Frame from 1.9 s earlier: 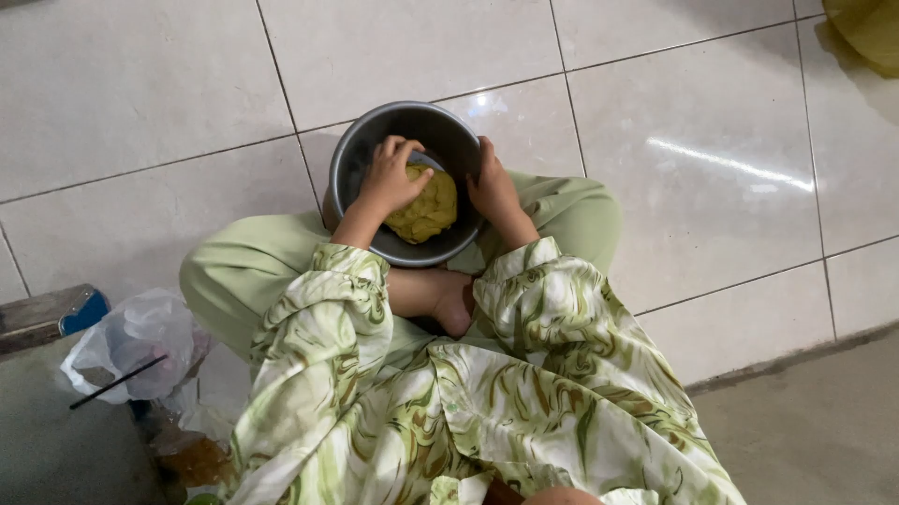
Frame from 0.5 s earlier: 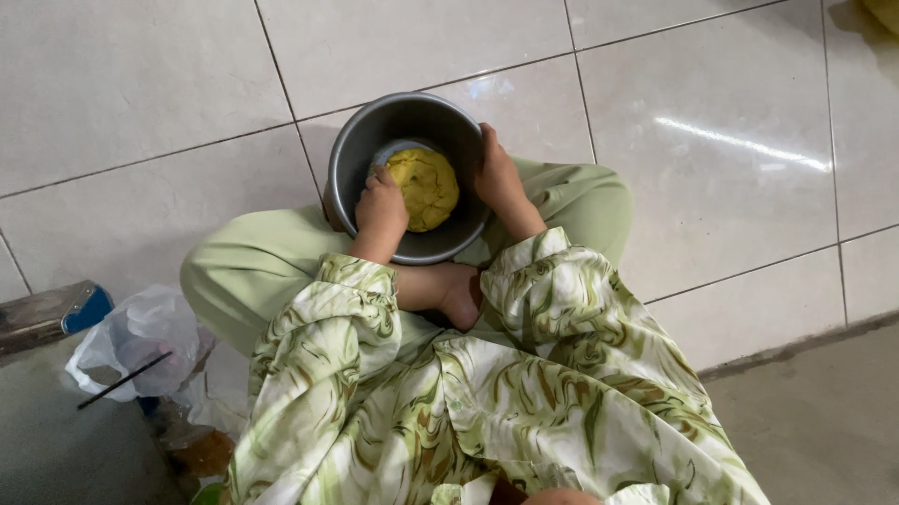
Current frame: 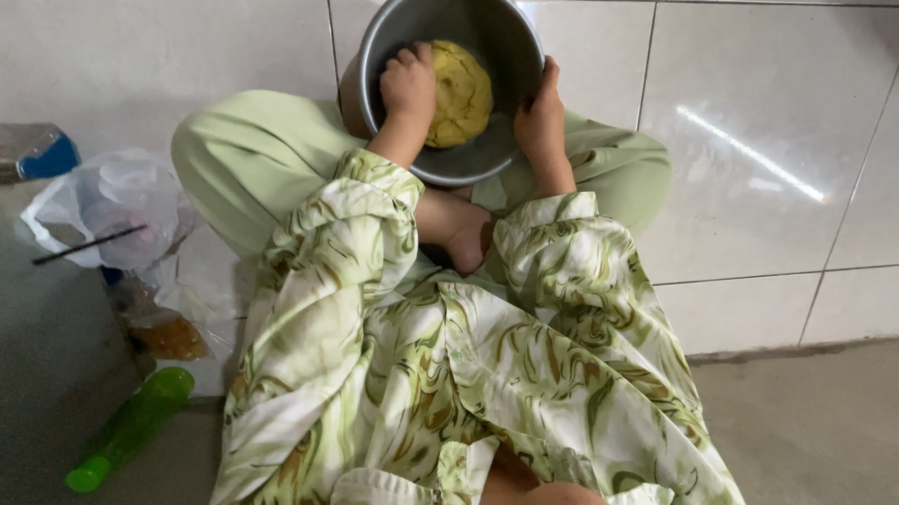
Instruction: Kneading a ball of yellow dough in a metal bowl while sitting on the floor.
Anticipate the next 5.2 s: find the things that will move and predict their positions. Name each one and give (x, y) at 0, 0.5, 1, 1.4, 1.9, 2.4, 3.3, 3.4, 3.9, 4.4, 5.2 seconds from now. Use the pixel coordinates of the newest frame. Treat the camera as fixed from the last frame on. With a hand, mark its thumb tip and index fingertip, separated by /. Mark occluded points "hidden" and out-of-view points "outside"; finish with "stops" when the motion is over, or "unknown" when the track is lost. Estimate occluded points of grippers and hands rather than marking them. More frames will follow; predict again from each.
yellow dough ball: (449, 94) (453, 99) (455, 116) (455, 114) (453, 112) (457, 103) (458, 99) (458, 102) (449, 103) (456, 116) (459, 119)
left hand: (417, 68)/(414, 45) (477, 93)/(444, 40) (479, 96)/(469, 69) (476, 75)/(476, 40) (500, 88)/(474, 59) (461, 78)/(432, 46) (475, 76)/(447, 40) (479, 88)/(456, 53) (452, 119)/(453, 98) (500, 68)/(464, 56) (498, 69)/(475, 75)

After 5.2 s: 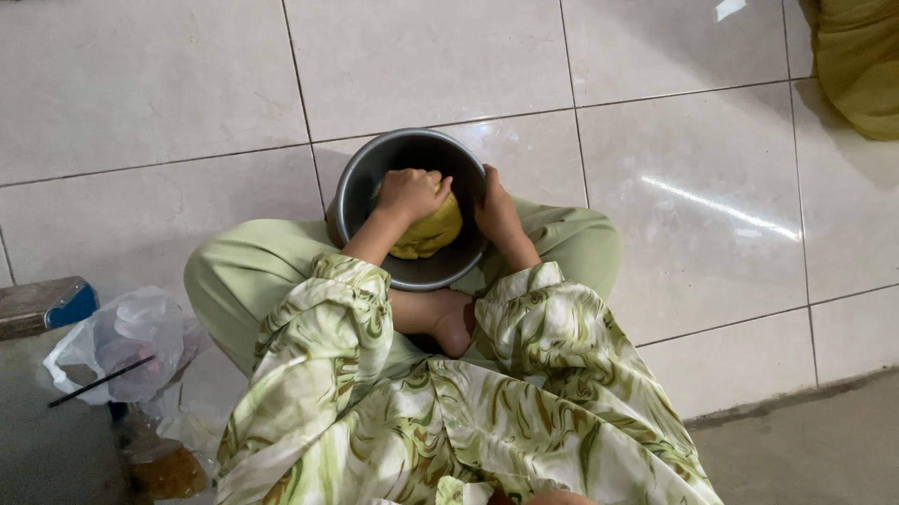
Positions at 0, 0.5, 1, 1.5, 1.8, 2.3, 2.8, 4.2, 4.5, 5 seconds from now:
yellow dough ball: (424, 222) (419, 216) (423, 217) (425, 215) (417, 210) (421, 214) (417, 213) (430, 192) (420, 201) (428, 195)
left hand: (448, 180)/(433, 186) (430, 179)/(396, 172) (426, 199)/(407, 175) (438, 173)/(422, 178) (412, 163)/(404, 160) (423, 157)/(418, 184) (417, 171)/(410, 178) (437, 197)/(421, 179) (410, 192)/(402, 181) (447, 179)/(423, 164)

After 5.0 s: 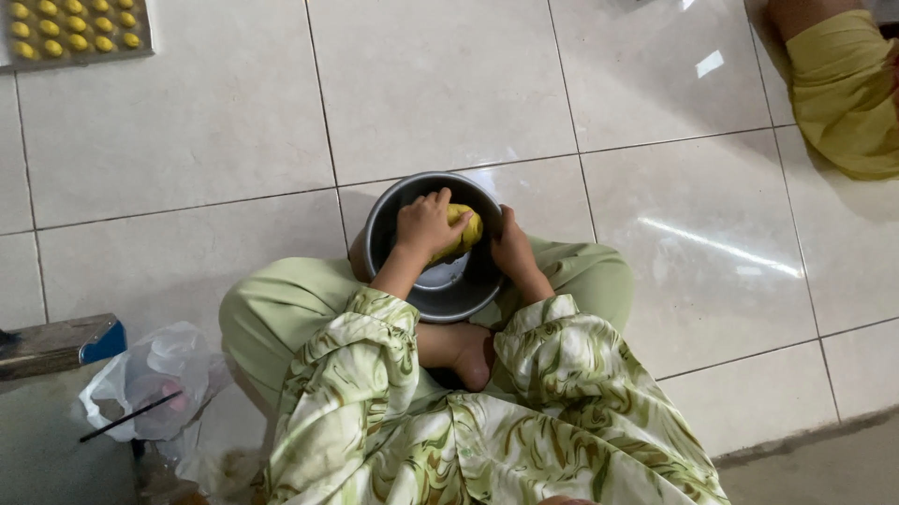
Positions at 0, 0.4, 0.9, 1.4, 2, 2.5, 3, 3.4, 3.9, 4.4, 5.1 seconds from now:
yellow dough ball: (448, 231) (447, 245) (447, 255) (446, 247) (444, 259) (440, 248) (424, 268) (418, 266) (422, 240) (424, 242) (421, 255)
left hand: (466, 216)/(443, 204) (464, 214)/(446, 218) (466, 228)/(447, 225) (446, 206)/(437, 212) (470, 226)/(445, 224) (428, 219)/(417, 226) (393, 196)/(392, 170) (393, 195)/(388, 184) stops
right hand: (495, 235)/(499, 208) (496, 237)/(499, 211) (495, 236)/(498, 209) (494, 237)/(498, 210) (493, 235)/(497, 210) (476, 232)/(483, 196) (415, 275)/(423, 238) (387, 278)/(384, 252) (429, 252)/(447, 229) (412, 264)/(411, 235) (435, 292)/(444, 236)

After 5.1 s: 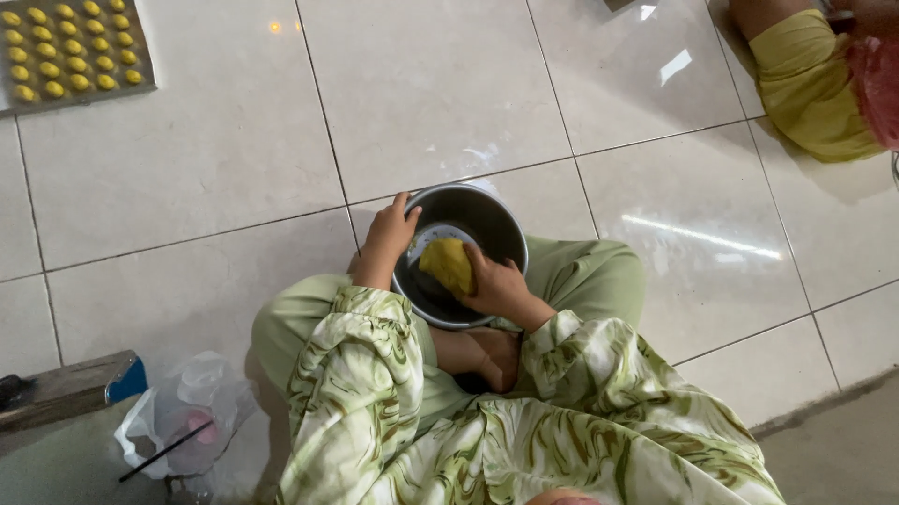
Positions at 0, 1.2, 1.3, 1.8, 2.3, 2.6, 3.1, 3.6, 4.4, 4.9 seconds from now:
yellow dough ball: (448, 265) (439, 253) (436, 253) (450, 251) (438, 242) (439, 251) (442, 260) (444, 241) (446, 251) (442, 249)
right hand: (465, 300)/(469, 245) (419, 265)/(427, 233) (419, 262)/(428, 234) (469, 284)/(471, 235) (418, 254)/(436, 245) (437, 257)/(453, 240) (453, 269)/(451, 241) (445, 268)/(450, 243) (449, 248)/(459, 227) (446, 249)/(479, 217)

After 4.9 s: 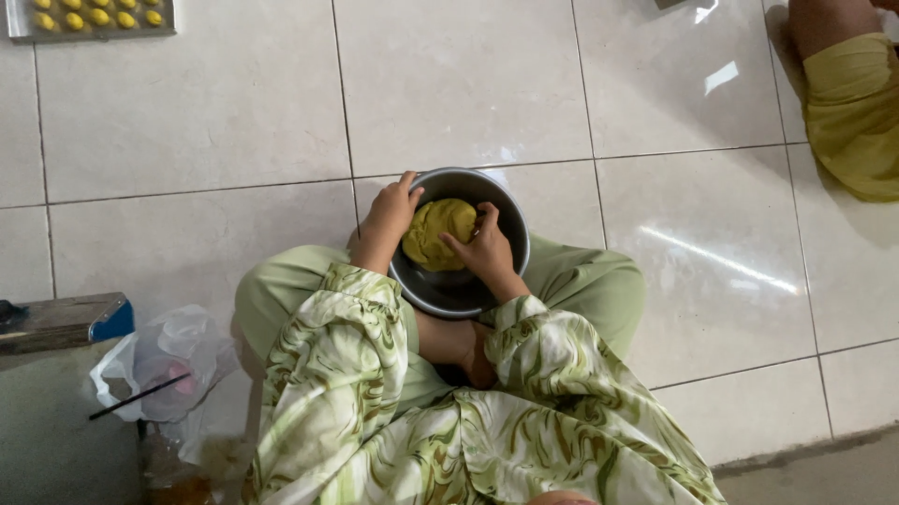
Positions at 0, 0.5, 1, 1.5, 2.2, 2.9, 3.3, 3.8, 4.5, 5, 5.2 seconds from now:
right hand: (443, 236)/(482, 207) (435, 248)/(437, 222) (435, 241)/(469, 205) (446, 227)/(492, 209) (449, 273)/(458, 220) (441, 237)/(453, 217) (424, 265)/(434, 222) (440, 241)/(452, 215) (433, 237)/(443, 202) (445, 264)/(462, 214) (439, 239)/(472, 207)

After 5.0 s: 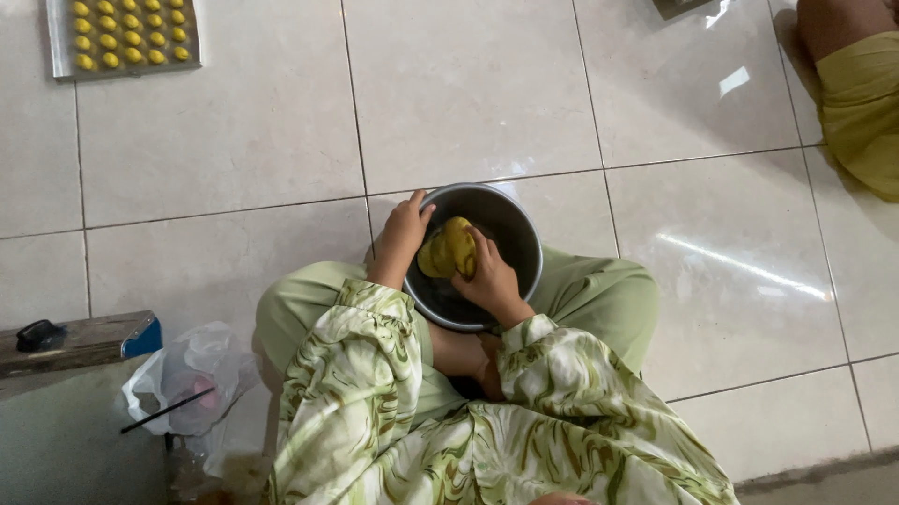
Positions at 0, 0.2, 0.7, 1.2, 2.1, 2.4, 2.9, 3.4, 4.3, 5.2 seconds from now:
yellow dough ball: (448, 250) (454, 247) (451, 237) (444, 252) (448, 241) (451, 248) (450, 264) (444, 265) (475, 255) (463, 240)
right hand: (455, 278)/(470, 229) (448, 254)/(479, 221) (463, 255)/(473, 231) (434, 262)/(441, 234) (431, 250)/(456, 240) (445, 246)/(466, 236) (455, 259)/(454, 232) (432, 264)/(446, 240) (467, 259)/(490, 241) (458, 248)/(457, 231)

